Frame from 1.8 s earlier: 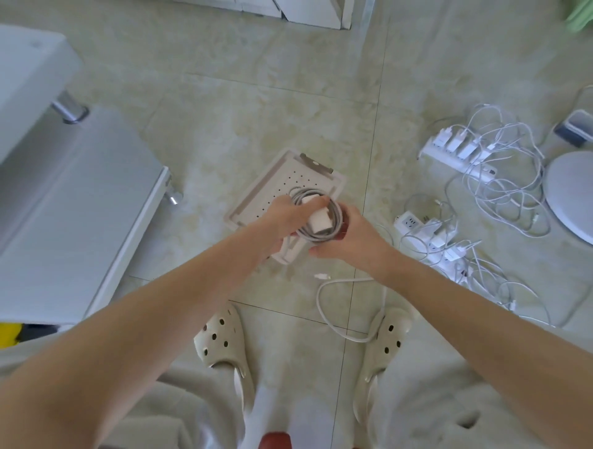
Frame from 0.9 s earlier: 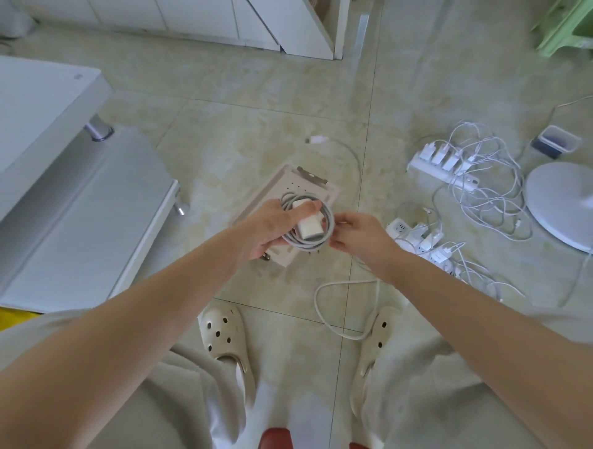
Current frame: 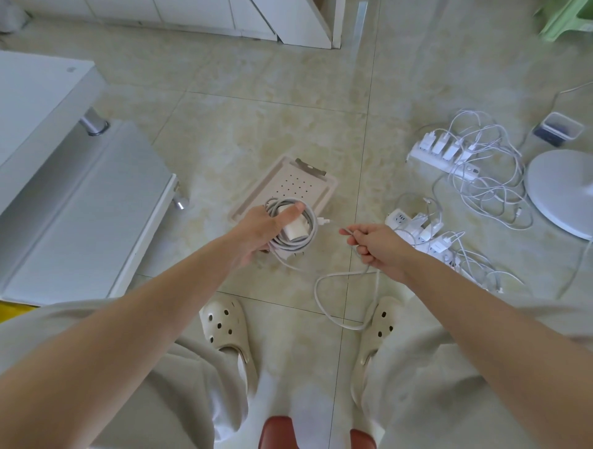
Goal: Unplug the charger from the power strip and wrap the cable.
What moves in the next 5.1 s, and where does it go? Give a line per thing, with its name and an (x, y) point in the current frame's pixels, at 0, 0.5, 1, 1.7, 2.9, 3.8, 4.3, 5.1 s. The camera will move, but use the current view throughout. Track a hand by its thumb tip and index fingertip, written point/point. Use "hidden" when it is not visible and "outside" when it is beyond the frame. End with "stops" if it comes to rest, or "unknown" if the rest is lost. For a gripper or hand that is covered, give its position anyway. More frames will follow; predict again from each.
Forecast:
white charger with coiled grey cable: (295, 225) (308, 233) (304, 237) (320, 246) (303, 245) (305, 247) (305, 246) (291, 254)
left hand: (306, 206)/(296, 219) (315, 218)/(308, 231) (306, 226)/(300, 236) (331, 230)/(331, 240) (316, 220)/(310, 225) (315, 215)/(301, 224) (317, 220)/(313, 238) (301, 229)/(293, 239)
right hand: (354, 234)/(338, 234) (329, 241)/(317, 235) (305, 240)/(310, 210) (329, 223)/(331, 232) (341, 243)/(331, 245) (310, 244)/(315, 237) (316, 244)/(327, 231) (309, 248)/(309, 251)

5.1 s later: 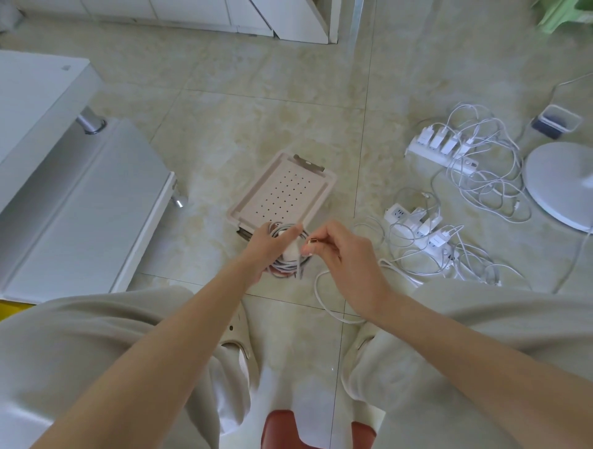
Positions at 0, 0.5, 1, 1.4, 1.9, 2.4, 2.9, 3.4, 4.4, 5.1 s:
white charger with coiled grey cable: (290, 249) (314, 242) (318, 246) (321, 239) (325, 234) (314, 228) (310, 228) (321, 222) (344, 205) (345, 205)
pale pink storage box: (283, 206) (283, 206) (283, 206) (283, 206) (283, 206) (283, 206) (283, 206) (281, 203) (269, 227) (263, 234)
perforated pale pink box lid: (282, 198) (282, 198) (282, 198) (282, 198) (282, 198) (282, 198) (282, 198) (282, 197) (267, 228) (258, 239)
left hand: (300, 224)/(293, 234) (318, 214)/(321, 228) (323, 218)/(314, 223) (329, 210)/(321, 221) (333, 204)/(324, 217) (317, 203)/(314, 216) (295, 200)/(315, 214) (284, 251)/(284, 233) (282, 218)/(295, 211) (305, 216)/(309, 220)
right hand: (308, 242)/(308, 245) (359, 225)/(351, 226) (330, 249)/(325, 248) (332, 241)/(326, 224) (330, 224)/(337, 206) (312, 227)/(324, 205) (301, 227)/(297, 230) (314, 219)/(323, 222) (337, 200)/(350, 204) (342, 199)/(352, 203)

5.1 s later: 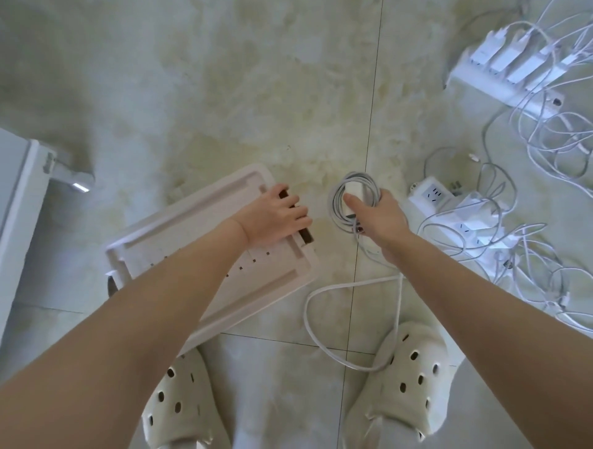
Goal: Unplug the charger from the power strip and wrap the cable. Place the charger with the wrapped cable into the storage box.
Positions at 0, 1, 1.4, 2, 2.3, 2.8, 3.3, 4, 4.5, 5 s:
white charger with coiled grey cable: (355, 199) (348, 196) (342, 166) (253, 203) (234, 211) (221, 210) stops
large white charger with cable: (466, 206) (466, 206) (466, 206) (466, 206) (466, 206) hidden hidden hidden hidden (456, 225)
pale pink storage box: (213, 259) (259, 195) stops
perforated pale pink box lid: (210, 255) (229, 214) (216, 182) (149, 184) (130, 182) stops
left hand: (285, 214)/(292, 219) (261, 273)/(266, 258) (236, 237)/(241, 221) (150, 228)/(147, 206) (164, 245)/(159, 235) (185, 238)/(173, 210) (193, 234)/(182, 211) (385, 204)/(400, 192) (421, 210)/(444, 185) (419, 220)/(428, 207)
right hand: (348, 189)/(364, 190) (337, 189)/(357, 184) (327, 157)/(346, 162) (234, 197)/(254, 193) (222, 210)/(248, 201) (212, 228)/(231, 205) (236, 206)/(240, 197) (470, 181)/(468, 176) (453, 216)/(445, 208) (448, 224)/(454, 224)

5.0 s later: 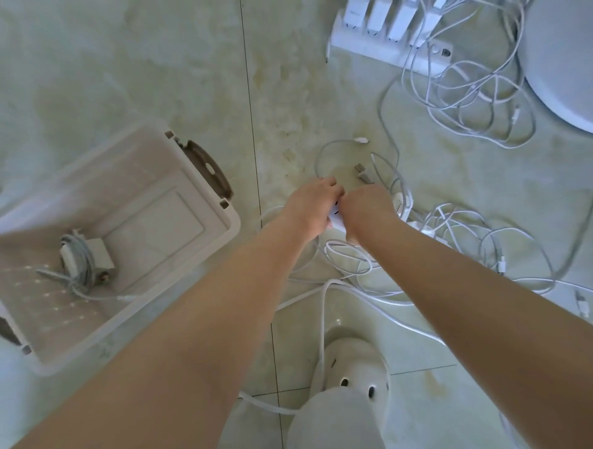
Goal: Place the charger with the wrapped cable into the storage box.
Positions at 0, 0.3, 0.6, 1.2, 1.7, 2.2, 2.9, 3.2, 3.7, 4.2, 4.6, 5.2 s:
large white charger with cable: (361, 218) (365, 216) (362, 204) (355, 169) (68, 175) hidden hidden hidden hidden hidden hidden hidden
left hand: (328, 219)/(335, 201) (333, 214)/(336, 200) (329, 213)/(339, 197) (323, 138)/(345, 171) (26, 171)/(114, 196) unknown
right hand: (353, 218)/(356, 218) (351, 218)/(349, 212) (352, 203)/(350, 193) (325, 116)/(332, 148) (73, 326)/(88, 193) unknown

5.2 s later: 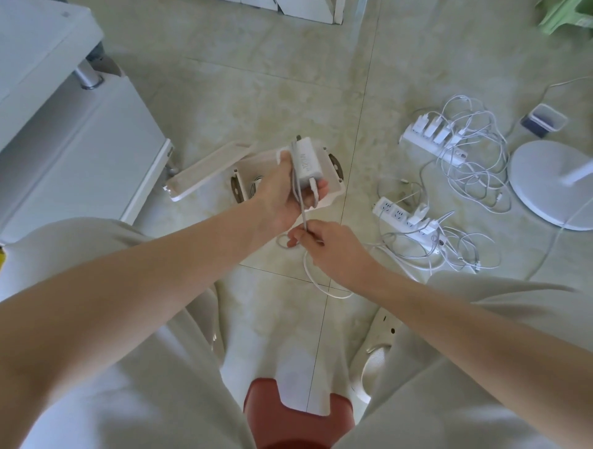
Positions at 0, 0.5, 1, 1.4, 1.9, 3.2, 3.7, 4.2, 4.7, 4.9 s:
large white charger with cable: (307, 164) (273, 170) (286, 195) (319, 198) (304, 278) (281, 293) (278, 326) (279, 313) (266, 291) (256, 278)
left hand: (291, 153)/(312, 169) (271, 164)/(271, 177) (283, 187)/(285, 201) (319, 184)/(322, 208) (313, 261)/(294, 275) (275, 290)/(285, 300) (284, 303)/(277, 330) (279, 312)/(266, 304) (250, 280)/(274, 291) (248, 271)/(265, 273)
right hand: (294, 227)/(290, 242) (323, 224)/(321, 197) (342, 260)/(326, 246) (303, 257)/(308, 271) (339, 262)/(345, 284) (309, 360)/(301, 364) (327, 303)/(337, 311) (320, 302)/(332, 312) (281, 348)/(269, 329) (280, 346)/(271, 344)

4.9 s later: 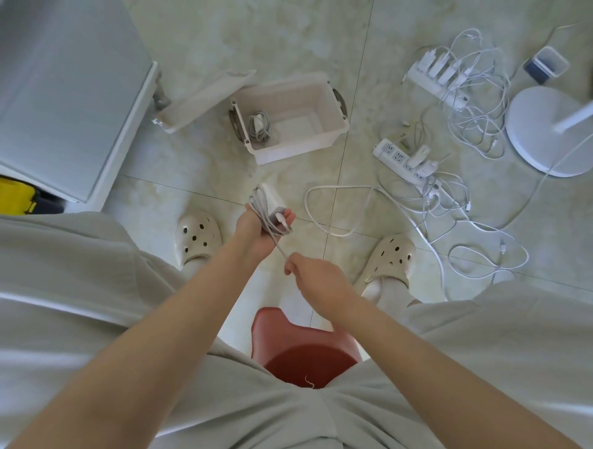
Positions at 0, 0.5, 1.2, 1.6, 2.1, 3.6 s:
large white charger with cable: (270, 206) (293, 220) (265, 195) (262, 189) (286, 218) (290, 175)
left hand: (261, 198)/(276, 203) (293, 193)/(292, 218) (261, 191)/(252, 195) (244, 179)/(269, 192) (291, 190)/(291, 219) (286, 167)/(280, 174)
right hand: (297, 266)/(287, 266) (335, 234)/(337, 252) (295, 206)/(291, 214) (279, 262)/(265, 258) (316, 231)/(313, 246) (326, 182)/(309, 185)

